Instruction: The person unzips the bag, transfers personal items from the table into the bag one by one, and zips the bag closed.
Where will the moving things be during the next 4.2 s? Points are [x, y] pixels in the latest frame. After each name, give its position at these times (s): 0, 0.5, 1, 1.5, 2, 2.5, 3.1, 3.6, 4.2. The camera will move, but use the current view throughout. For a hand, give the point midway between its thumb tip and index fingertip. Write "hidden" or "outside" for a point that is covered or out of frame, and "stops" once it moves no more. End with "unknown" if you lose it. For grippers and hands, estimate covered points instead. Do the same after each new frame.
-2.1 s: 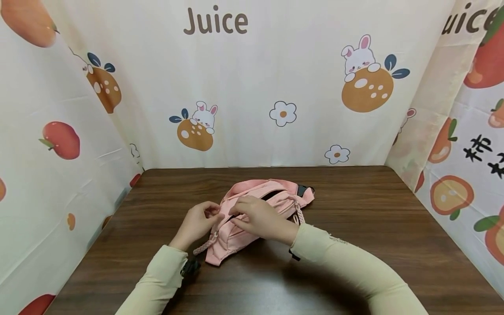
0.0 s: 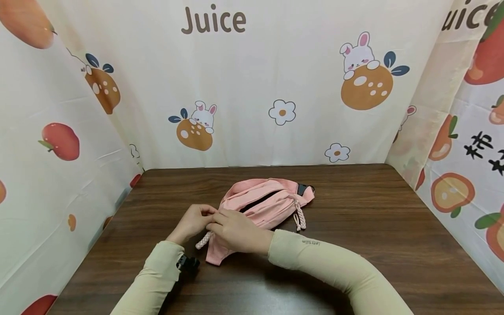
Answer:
left hand: [217, 218] [217, 218] [218, 217] [219, 218] [218, 225] [218, 225] [221, 234] stops
right hand: [210, 232] [217, 231] [220, 227] [223, 220] [225, 213] [227, 212] [226, 212] [233, 211] [240, 209]

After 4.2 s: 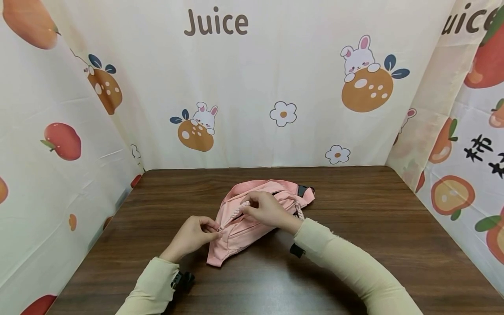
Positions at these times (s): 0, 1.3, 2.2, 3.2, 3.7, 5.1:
right hand: [241, 210] [259, 196] [261, 194] [286, 184] [296, 182] [318, 190]

